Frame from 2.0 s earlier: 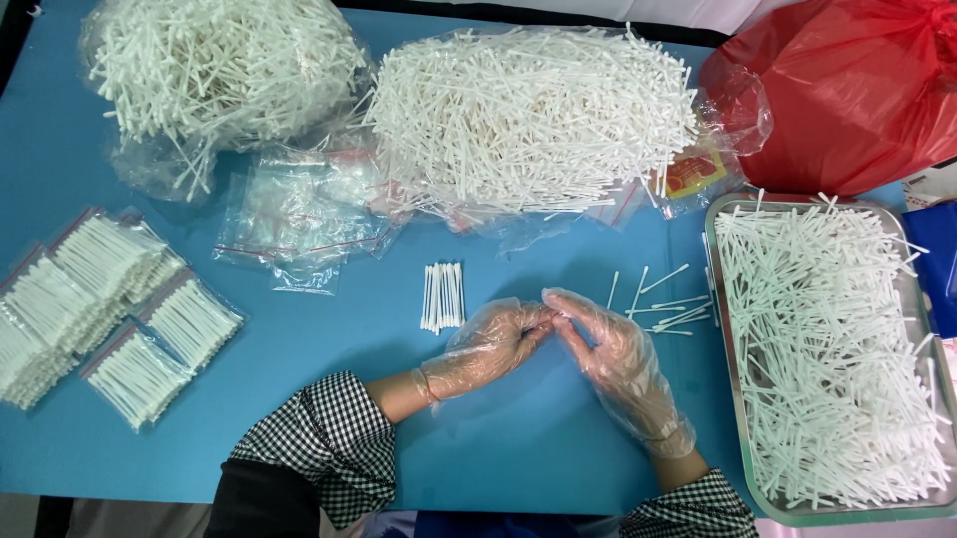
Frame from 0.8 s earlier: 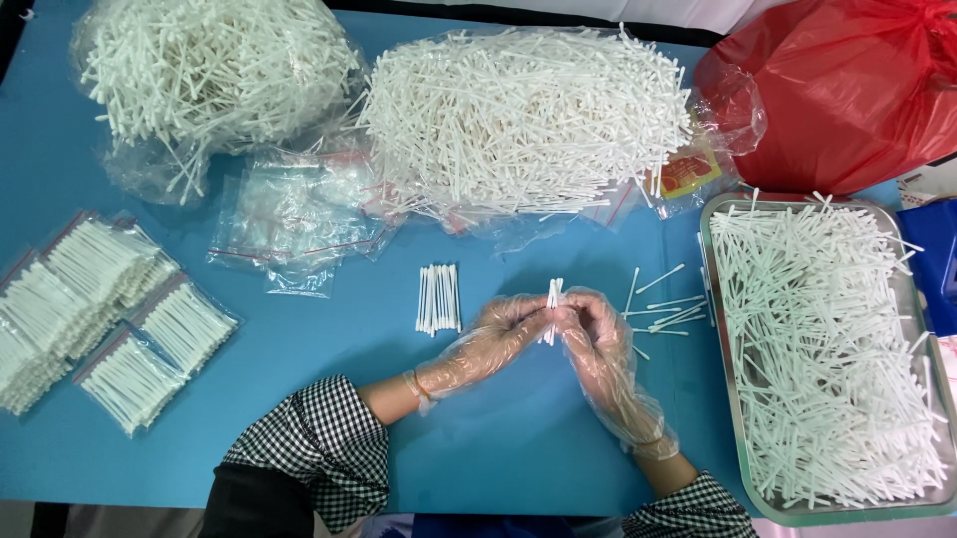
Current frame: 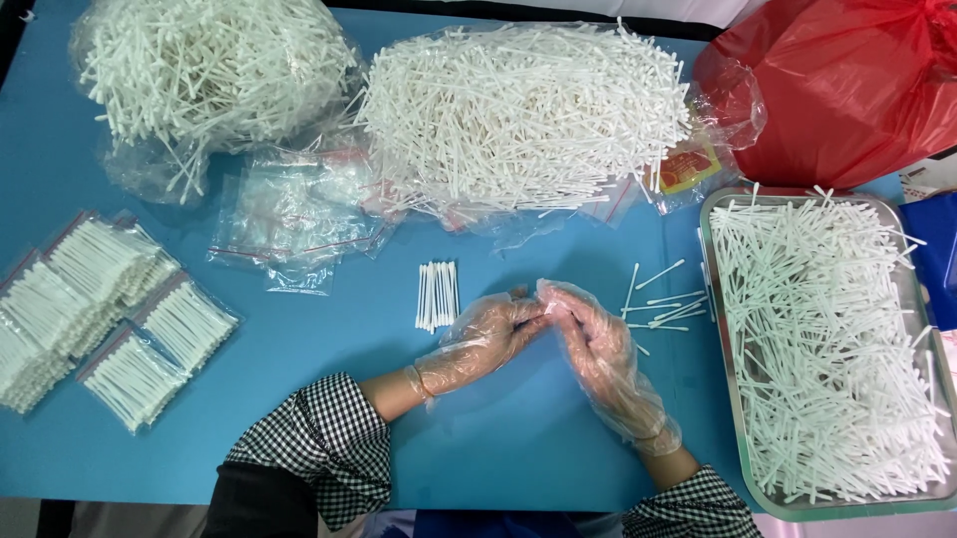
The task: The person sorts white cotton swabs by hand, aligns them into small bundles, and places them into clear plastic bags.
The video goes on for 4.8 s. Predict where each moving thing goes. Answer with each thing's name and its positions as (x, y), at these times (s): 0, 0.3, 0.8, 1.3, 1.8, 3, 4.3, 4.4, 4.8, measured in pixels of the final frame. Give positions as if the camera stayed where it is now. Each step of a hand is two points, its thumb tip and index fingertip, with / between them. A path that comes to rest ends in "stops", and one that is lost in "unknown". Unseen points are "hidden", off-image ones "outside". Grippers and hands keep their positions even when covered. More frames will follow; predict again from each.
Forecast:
aligned bundle of white cotton swabs: (437, 294) (437, 294) (437, 294) (437, 294) (437, 294) (437, 294) (437, 294) (437, 294) (417, 301)
small bunch of white cotton swabs: (547, 311) (558, 325) (553, 329) (550, 325) (537, 305) (534, 302) (479, 329) (460, 314) hidden
left hand: (561, 317)/(562, 315) (563, 333)/(565, 338) (559, 346)/(567, 343) (559, 337)/(571, 330) (544, 315)/(553, 322) (546, 304)/(547, 324) (465, 329)/(454, 290) (431, 316)/(416, 270) (395, 307)/(385, 261)
right hand: (551, 313)/(542, 294) (561, 315)/(549, 289) (551, 322)/(555, 280) (569, 312)/(574, 269) (542, 352)/(515, 336) (539, 347)/(542, 330) (482, 302)/(478, 284) (465, 283)/(462, 269) (427, 280)/(412, 253)

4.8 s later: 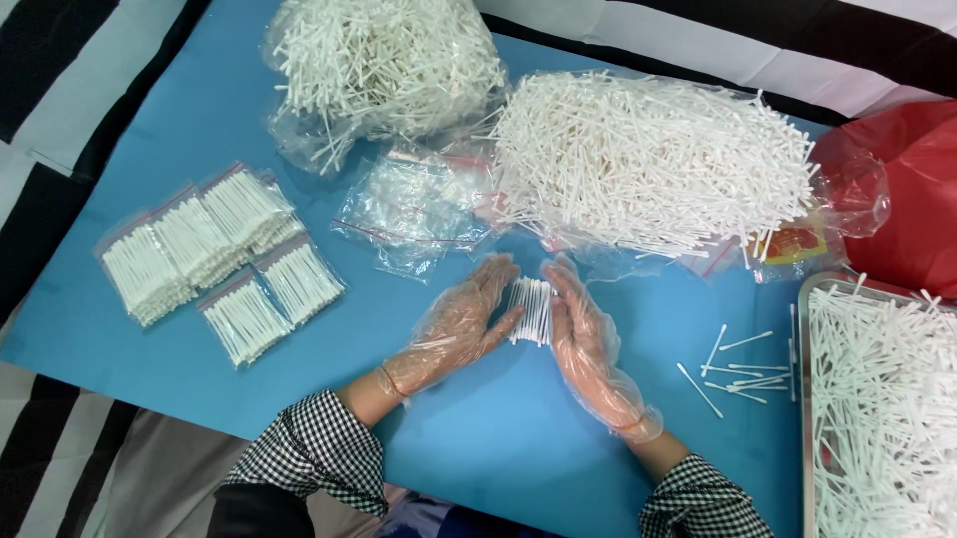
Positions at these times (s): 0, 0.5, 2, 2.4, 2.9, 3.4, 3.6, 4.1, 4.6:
aligned bundle of white cotton swabs: (531, 311) (493, 314) (493, 314) (493, 314) (493, 314) (515, 321) (524, 335) (522, 356) (521, 373)
small clear zip bag: hidden hidden (455, 268) (465, 288) (427, 282) (435, 297) stops
left hand: (523, 312)/(519, 269) (418, 256)/(404, 216) (498, 311)/(477, 239) (501, 326)/(489, 255) (478, 311)/(470, 253) (518, 339)/(488, 273) (534, 368)/(512, 313) (522, 363)/(511, 358) (496, 361)/(500, 349)
right hand: (559, 294)/(547, 266) (442, 255)/(439, 221) (478, 276)/(480, 264) (488, 287)/(496, 281) (540, 285)/(491, 262) (551, 327)/(509, 296) (544, 332)/(523, 321) (538, 351)/(537, 355) (487, 362)/(481, 330)

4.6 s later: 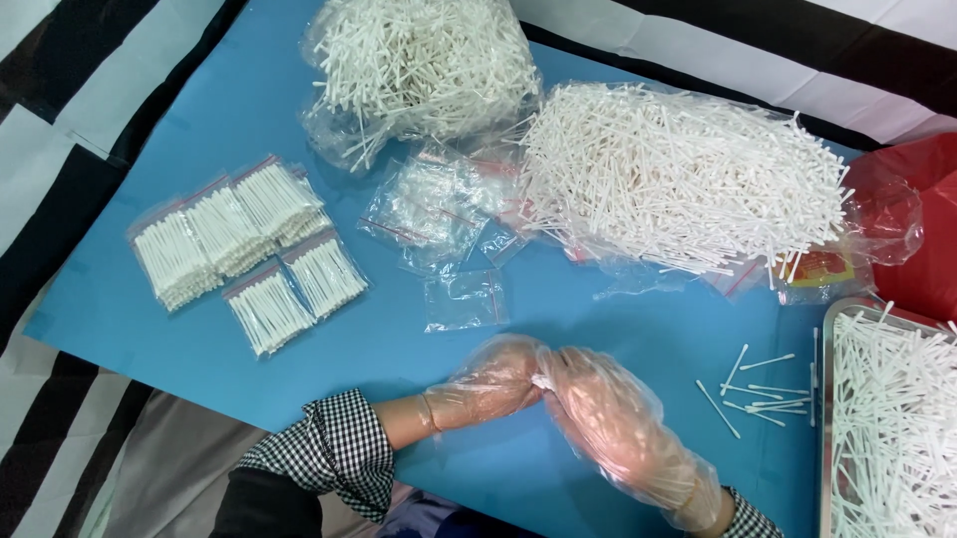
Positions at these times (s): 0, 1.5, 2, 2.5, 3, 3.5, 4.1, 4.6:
aligned bundle of white cotton swabs: (543, 381) (537, 327) (571, 304) (568, 306) (567, 313) (542, 325) (531, 322) (532, 310)
small clear zip bag: (465, 300) (465, 300) (467, 312) (505, 328) (520, 319) (527, 333) (521, 321) (530, 308)
left hand: (516, 367)/(520, 356) (532, 343)/(536, 281) (513, 345)/(496, 287) (532, 368)/(512, 300) (540, 347)/(534, 283) (540, 353)/(549, 298) (535, 337)/(529, 275) (548, 339)/(527, 276)
right hand: (507, 368)/(503, 336) (549, 325)/(553, 324) (583, 306)/(587, 317) (580, 306)/(584, 321) (573, 316)/(579, 324) (557, 334)/(548, 311) (538, 340)/(574, 294) (562, 313)/(557, 301)

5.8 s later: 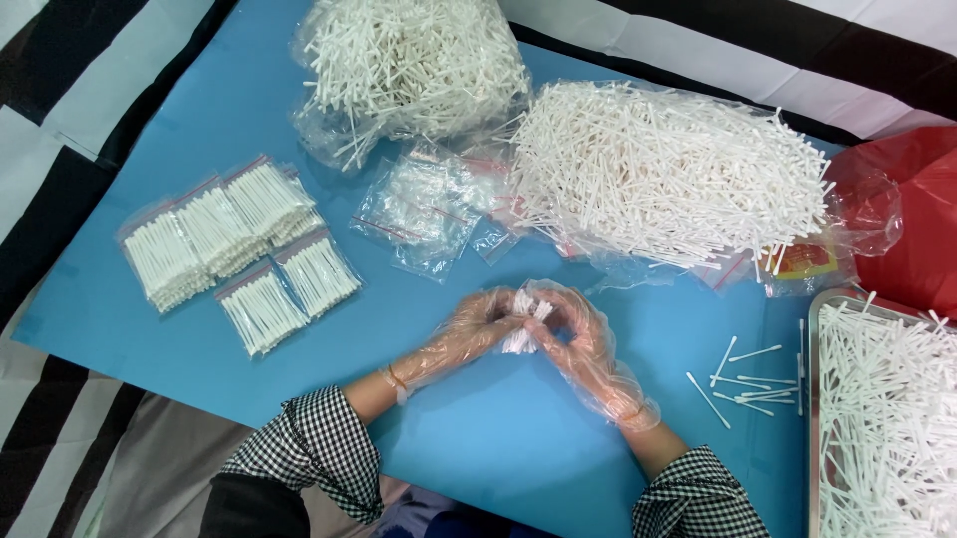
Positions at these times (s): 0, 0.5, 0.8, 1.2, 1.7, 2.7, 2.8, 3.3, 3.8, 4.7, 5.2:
aligned bundle of white cotton swabs: (525, 321) (523, 312) (521, 316) (525, 317) (526, 318) (523, 323) (526, 327) (533, 340) (535, 333) (528, 325) (527, 323)
left hand: (526, 321)/(522, 314) (528, 305)/(528, 306) (522, 309)/(515, 313) (522, 316)/(519, 320) (538, 328)/(543, 318) (529, 318)/(522, 332) (541, 317)/(551, 324) (524, 328)/(525, 327) (525, 314)/(524, 321) (542, 350)/(533, 334) (547, 345)/(548, 330)
right hand: (522, 323)/(533, 288) (522, 315)/(532, 290) (521, 319)/(536, 285) (526, 314)/(536, 285) (532, 311)/(542, 287) (531, 320)/(530, 297) (530, 317)/(530, 298) (526, 325)/(524, 301) (522, 323)/(524, 303) (535, 328)/(539, 308) (537, 318)/(541, 296)

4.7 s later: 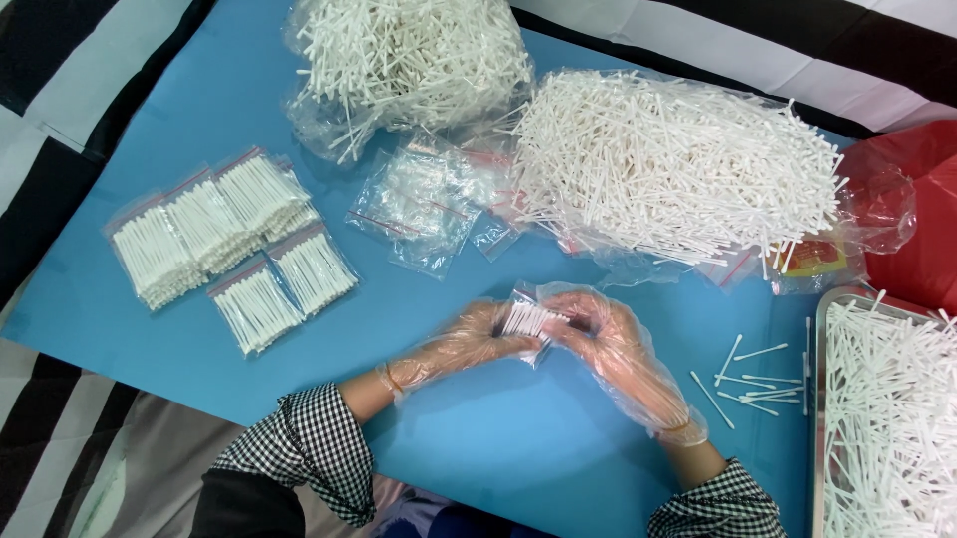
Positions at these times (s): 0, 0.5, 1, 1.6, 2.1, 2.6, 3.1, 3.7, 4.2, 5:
aligned bundle of white cotton swabs: (529, 326) (529, 325) (527, 323) (531, 332) (528, 334) (535, 335) (530, 337) (535, 337) (531, 338) (523, 365)
small clear zip bag: (529, 323) (530, 322) (529, 320) (531, 329) (530, 331) (535, 332) (531, 332) (535, 331) (532, 332) (525, 360)
left hand: (544, 351)/(535, 334) (550, 348)/(550, 331) (552, 352)/(541, 328) (539, 338)/(524, 341) (547, 345)/(533, 338) (536, 328)/(527, 346) (538, 323)/(517, 335) (531, 304)/(530, 306) (528, 298)/(516, 306) (536, 327)/(533, 328)
right hand: (536, 330)/(541, 308) (539, 320)/(543, 296) (531, 329)/(533, 286) (542, 326)/(542, 304) (530, 324)/(532, 310) (541, 324)/(547, 311) (538, 329)/(546, 317) (555, 311)/(563, 279) (554, 310)/(565, 287) (538, 326)/(544, 298)

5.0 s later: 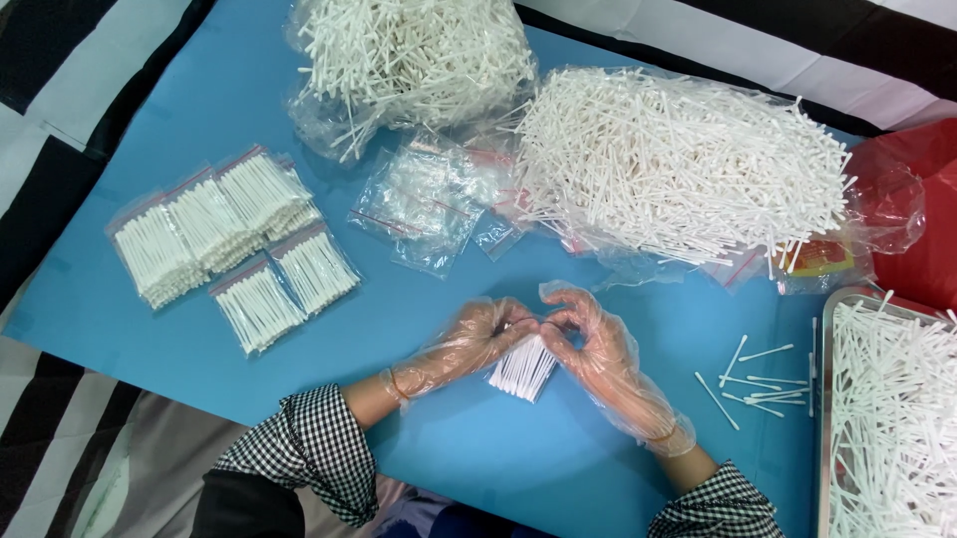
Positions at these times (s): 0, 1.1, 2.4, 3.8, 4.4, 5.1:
aligned bundle of white cotton swabs: (525, 365) (532, 327) (469, 336) (306, 269) stops
small clear zip bag: (526, 360) (532, 323) (469, 331) (306, 267) stops
left hand: (538, 326)/(535, 327) (533, 313)/(512, 311) (446, 376)/(428, 376) (250, 309)/(227, 284) (392, 404)/(384, 345) (658, 428)/(658, 345)
right hand: (540, 325)/(546, 297) (564, 303)/(566, 305) (439, 392)/(448, 383) (286, 288)/(293, 273) (402, 387)/(386, 357) (680, 406)/(717, 359)

